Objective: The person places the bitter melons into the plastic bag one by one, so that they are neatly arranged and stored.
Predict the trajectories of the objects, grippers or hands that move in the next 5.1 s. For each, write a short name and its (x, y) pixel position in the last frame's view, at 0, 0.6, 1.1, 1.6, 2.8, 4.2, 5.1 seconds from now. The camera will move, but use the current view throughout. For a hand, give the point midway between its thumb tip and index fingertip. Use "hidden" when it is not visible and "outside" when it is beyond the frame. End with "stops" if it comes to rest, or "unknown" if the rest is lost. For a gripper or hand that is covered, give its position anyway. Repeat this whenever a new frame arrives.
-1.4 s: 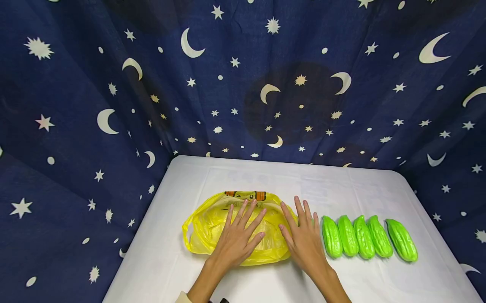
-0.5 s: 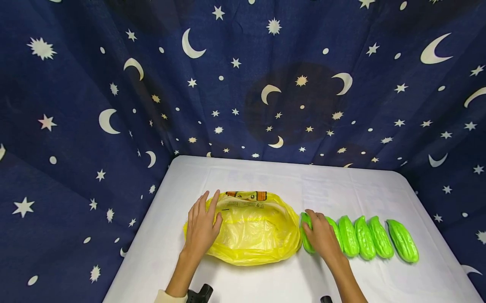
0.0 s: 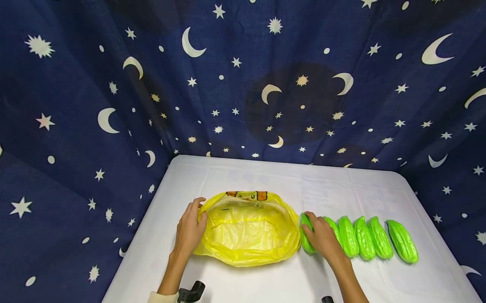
green bitter melon: (308, 233) (310, 230) (312, 223) (302, 218) (258, 222) (229, 223) (224, 225)
right hand: (306, 221) (311, 216) (312, 209) (302, 203) (254, 208) (228, 210) (225, 212)

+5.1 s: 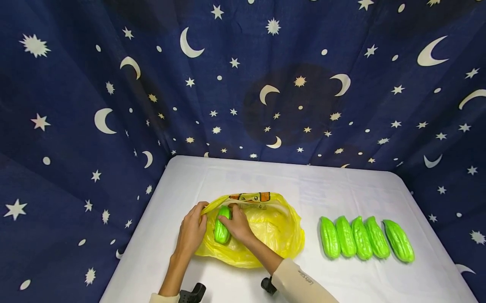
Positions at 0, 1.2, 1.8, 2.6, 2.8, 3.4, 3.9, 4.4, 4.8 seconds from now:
green bitter melon: (330, 237) (330, 237) (330, 237) (327, 237) (326, 237) (322, 237) (317, 228) (302, 218) (288, 218)
right hand: (224, 212) (270, 202) (324, 214) (326, 223) (324, 223) (317, 223) (316, 214) (304, 202) (288, 202)

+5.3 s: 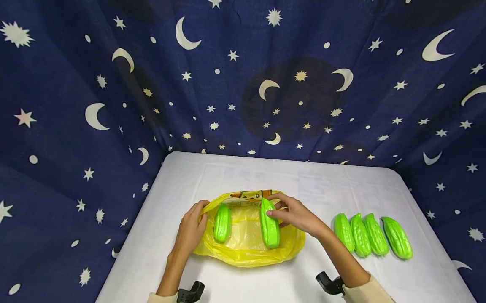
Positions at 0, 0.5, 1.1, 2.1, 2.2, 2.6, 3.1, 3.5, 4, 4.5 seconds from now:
green bitter melon: (270, 223) (252, 224) (240, 230) (237, 225) (237, 225) (236, 224) (237, 225) stops
right hand: (266, 208) (251, 210) (241, 216) (238, 209) (238, 209) (238, 209) (238, 210) (238, 210) (239, 210) (243, 213)

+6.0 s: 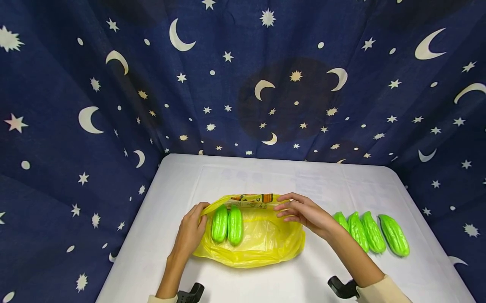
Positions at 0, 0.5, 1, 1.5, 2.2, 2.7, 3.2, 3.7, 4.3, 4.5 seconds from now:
right hand: (283, 203) (305, 202) (329, 205) (346, 207) (343, 212) (338, 213) (334, 215) (334, 216) (334, 213) (333, 212)

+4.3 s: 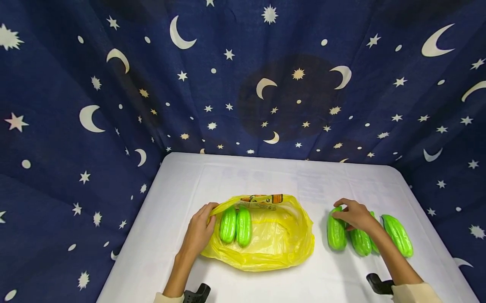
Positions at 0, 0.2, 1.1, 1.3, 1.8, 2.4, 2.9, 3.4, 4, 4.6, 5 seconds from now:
green bitter melon: (336, 228) (336, 228) (331, 219) (329, 217) (323, 216) (314, 215) (304, 213) (291, 212) (275, 214) (264, 223) (260, 229)
right hand: (336, 213) (335, 212) (330, 203) (328, 200) (323, 198) (313, 197) (303, 194) (289, 194) (272, 196) (259, 206) (253, 213)

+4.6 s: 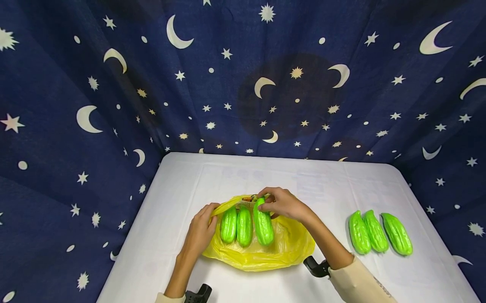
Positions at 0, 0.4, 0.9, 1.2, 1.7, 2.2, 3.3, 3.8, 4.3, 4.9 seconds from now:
green bitter melon: (263, 222) (259, 228) stops
right hand: (258, 206) (252, 213) (252, 212) (252, 212) (252, 211) (253, 209) (271, 205) (296, 203) (335, 211) (368, 217)

